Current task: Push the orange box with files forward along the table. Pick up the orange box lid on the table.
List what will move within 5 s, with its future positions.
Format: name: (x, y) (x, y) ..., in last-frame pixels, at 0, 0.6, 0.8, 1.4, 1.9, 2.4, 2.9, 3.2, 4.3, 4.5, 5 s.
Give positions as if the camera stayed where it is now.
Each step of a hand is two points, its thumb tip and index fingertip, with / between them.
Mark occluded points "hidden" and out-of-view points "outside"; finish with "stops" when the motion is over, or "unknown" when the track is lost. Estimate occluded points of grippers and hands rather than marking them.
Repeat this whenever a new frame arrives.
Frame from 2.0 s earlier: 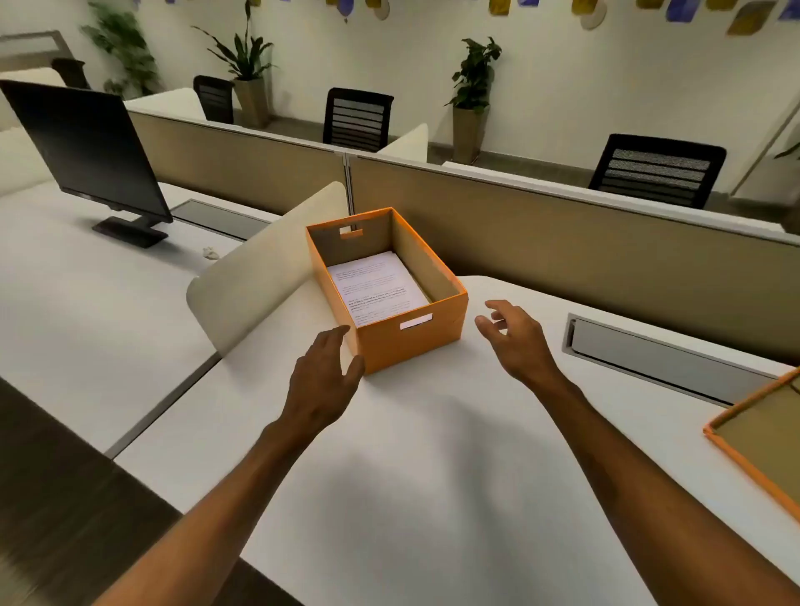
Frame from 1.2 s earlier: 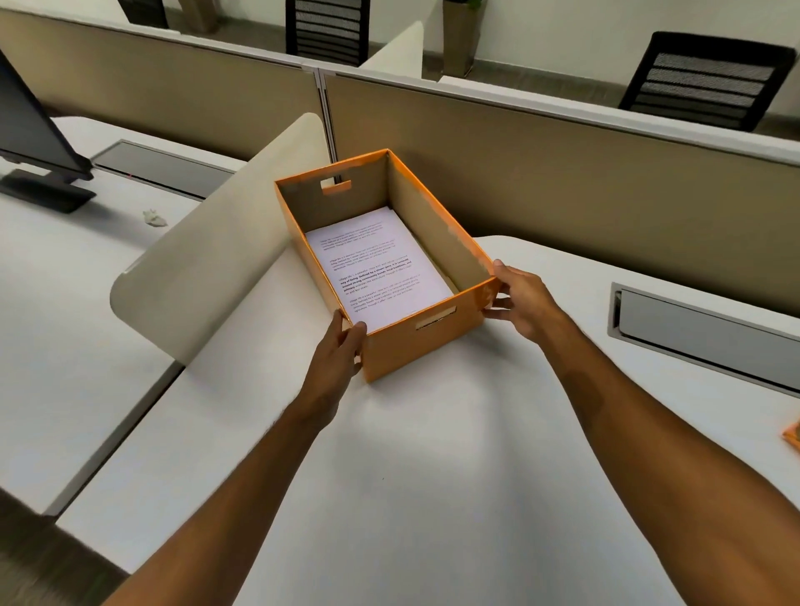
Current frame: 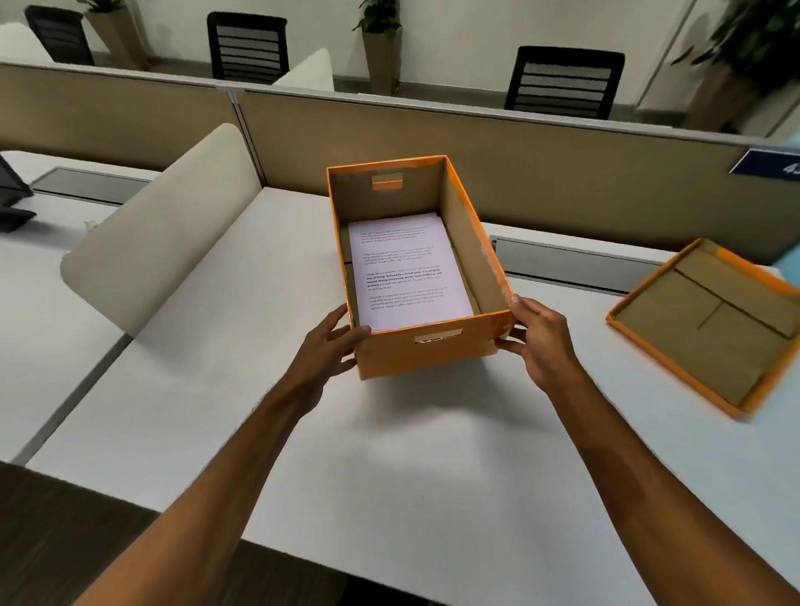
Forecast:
orange box with files: (415, 269) (485, 341) (507, 374) (517, 411) (511, 412) (498, 426) stops
orange box lid: (709, 325) (709, 325) (709, 325) (709, 325) (709, 325) (709, 325) (709, 325) (709, 325) (693, 319) (703, 315) (679, 296)
left hand: (369, 328)/(355, 303) (413, 423)/(406, 372) (429, 458)/(423, 401) (440, 498)/(431, 445) (439, 508)/(425, 454) (513, 490)/(484, 413) (670, 421)/(644, 367) (720, 354)/(692, 322) (665, 308)/(657, 309) (675, 302)/(674, 301) (687, 349)/(681, 324)
right hand: (512, 300)/(501, 302) (589, 434)/(580, 426) (617, 488)/(609, 477) (639, 552)/(630, 532) (643, 557)/(635, 538) (679, 535)/(674, 514) (744, 461)/(736, 447) (774, 413)/(767, 405) (788, 424)/(778, 396) outside/(798, 404) (799, 451)/(790, 420)

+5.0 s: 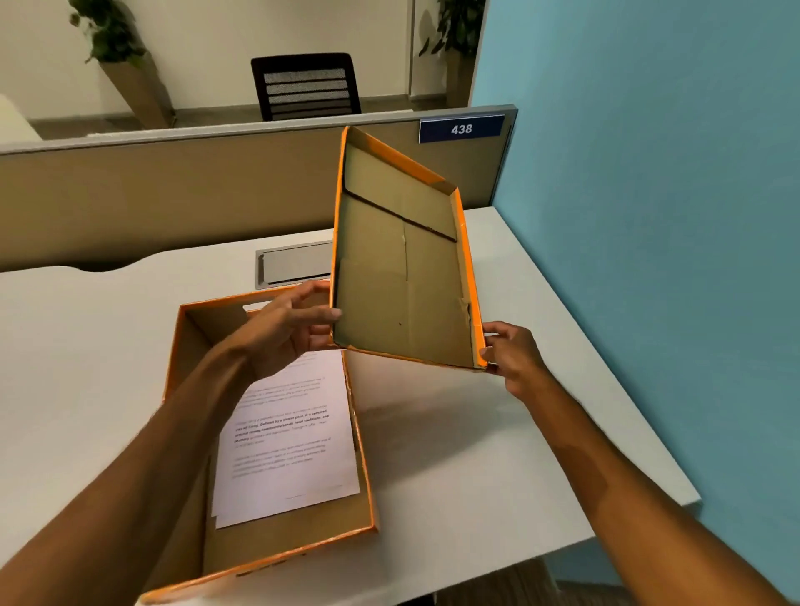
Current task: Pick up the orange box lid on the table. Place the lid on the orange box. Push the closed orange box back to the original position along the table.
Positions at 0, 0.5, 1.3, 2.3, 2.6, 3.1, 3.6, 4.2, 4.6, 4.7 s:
orange box lid: (404, 256) (283, 281) (168, 289) (218, 310) (244, 372) (258, 411) (261, 415) (267, 409) (274, 413) (275, 413)
left hand: (340, 314)/(347, 291) (226, 417)/(229, 362) (139, 459)/(165, 380) (128, 476)/(126, 439) (127, 495)/(112, 455) (154, 526)/(152, 496) (158, 526)/(162, 496) (162, 452)/(161, 436) (167, 364)/(178, 367) (167, 348)/(182, 356)
right hand: (486, 352)/(477, 330) (355, 413)/(359, 371) (246, 443)/(273, 409) (355, 425)/(371, 393) (348, 463)/(367, 437) (352, 482)/(368, 459) (357, 485)/(366, 465) (346, 418)/(358, 404) (333, 328)/(337, 332) (329, 313)/(331, 320)

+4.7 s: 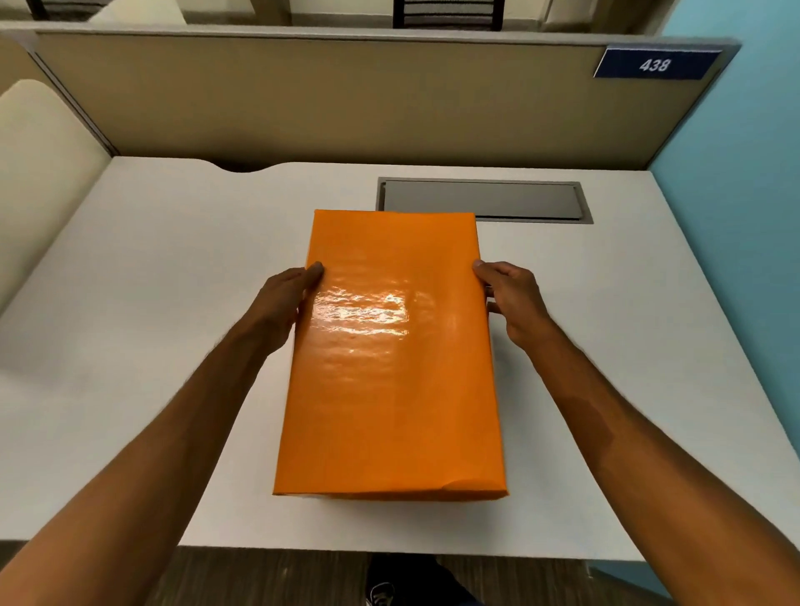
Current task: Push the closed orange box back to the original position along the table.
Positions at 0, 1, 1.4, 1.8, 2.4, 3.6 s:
orange box with files: (391, 499) (391, 499) (393, 496) (396, 493) (293, 442) (76, 287)
orange box lid: (394, 345) (393, 349) (395, 344) (393, 342) (293, 301) (91, 188)
left hand: (320, 260)/(325, 271) (328, 247)/(312, 251) (322, 314)/(306, 286) (319, 318)/(303, 287) (212, 284)/(203, 255) (19, 163)/(19, 157)
right hand: (478, 259)/(472, 267) (472, 241)/(465, 254) (471, 306)/(480, 276) (471, 318)/(481, 286) (364, 271)/(382, 248) (139, 177)/(174, 154)

